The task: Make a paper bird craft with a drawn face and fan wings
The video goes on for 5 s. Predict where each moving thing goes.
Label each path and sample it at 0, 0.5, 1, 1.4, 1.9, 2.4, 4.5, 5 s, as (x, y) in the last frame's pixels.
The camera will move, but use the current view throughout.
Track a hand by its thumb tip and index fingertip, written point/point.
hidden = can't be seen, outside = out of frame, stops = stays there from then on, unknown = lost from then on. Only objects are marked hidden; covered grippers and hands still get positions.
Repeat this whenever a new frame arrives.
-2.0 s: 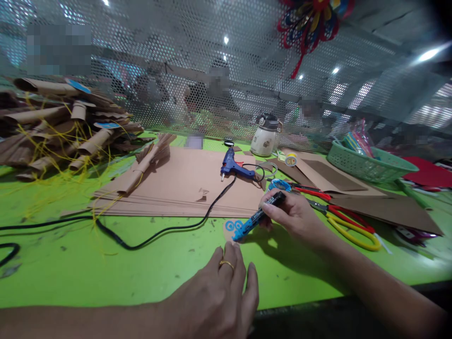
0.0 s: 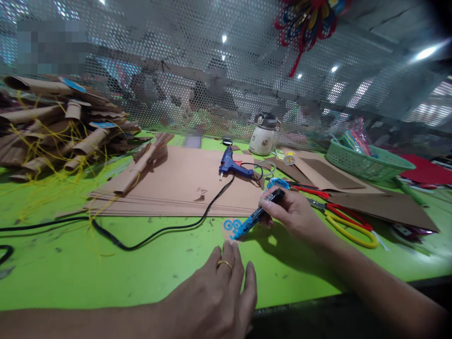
blue and black marker pen: (258, 214) (257, 214) (263, 210) (266, 206) (269, 205) (271, 200) (291, 146) (266, 140)
small blue paint jar: (277, 184) (277, 184) (277, 184) (277, 184) (277, 184) (277, 184) (275, 157) (255, 150)
right hand: (259, 202)/(264, 210) (259, 203)/(263, 210) (262, 197)/(267, 206) (264, 193)/(268, 204) (269, 190)/(271, 201) (274, 186)/(275, 196) (272, 152)/(277, 148) unknown

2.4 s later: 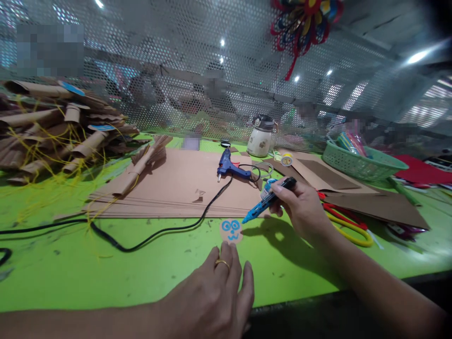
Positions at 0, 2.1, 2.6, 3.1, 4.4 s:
blue and black marker pen: (268, 201) (288, 147) (263, 142) (242, 138) (242, 138)
small blue paint jar: (270, 187) (272, 159) (252, 153) (236, 147) (236, 147)
right hand: (270, 186)/(272, 196) (269, 153)/(274, 149) unknown

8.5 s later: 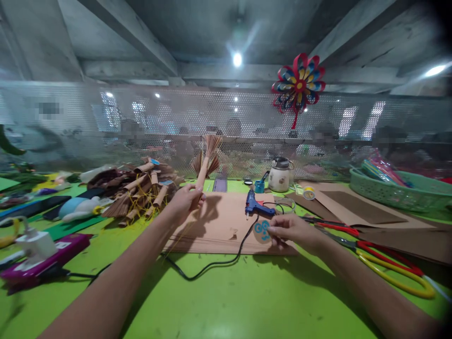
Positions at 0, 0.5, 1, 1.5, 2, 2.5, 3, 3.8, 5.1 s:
round paper cutout with blue face: (263, 232) (266, 224) (262, 220) (255, 221) (255, 219) (255, 218) (240, 205) (234, 199) (249, 213)
brown paper bird body with fan wings: (203, 174) (238, 180) (243, 187) (249, 187) (249, 189) (252, 189) (239, 178) (227, 174) (246, 181)
blue hot glue gun: (254, 205) (254, 205) (254, 205) (254, 205) (254, 205) (254, 205) (252, 200) (281, 186) (290, 197)
left hand: (205, 186)/(206, 189) (247, 206)/(241, 206) (245, 222)/(248, 214) (254, 215)/(257, 218) (252, 223)/(261, 217) (255, 221)/(260, 218) (237, 209)/(238, 204) (229, 202)/(229, 198) (243, 210)/(247, 212)
right hand: (266, 229)/(274, 238) (272, 221)/(278, 232) (269, 219)/(273, 230) (262, 219)/(265, 231) (262, 217)/(264, 229) (267, 209)/(263, 226) (259, 207)/(260, 206) (278, 193)/(270, 195) (294, 204)/(280, 213)

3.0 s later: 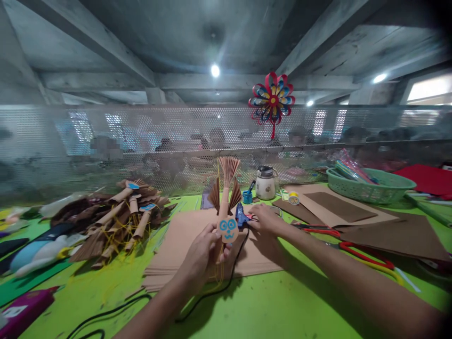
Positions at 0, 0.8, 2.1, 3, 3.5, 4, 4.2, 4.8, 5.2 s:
round paper cutout with blue face: (228, 230) (222, 223) (238, 239) stops
brown paper bird body with fan wings: (225, 201) (213, 198) (232, 204) stops
blue hot glue gun: (242, 217) (266, 203) (273, 217) (271, 217) (271, 215) (269, 216) (268, 218) stops
left hand: (226, 235)/(226, 228) (217, 228)/(217, 222) (231, 237)/(236, 236) (233, 242)/(237, 238) stops
right hand: (249, 224)/(250, 221) (265, 210)/(257, 212) (280, 223)/(268, 233) (277, 223)/(268, 236) (278, 220)/(268, 232) (276, 222)/(266, 232) (274, 226)/(266, 239) (275, 226)/(275, 243) (273, 230)/(277, 251)

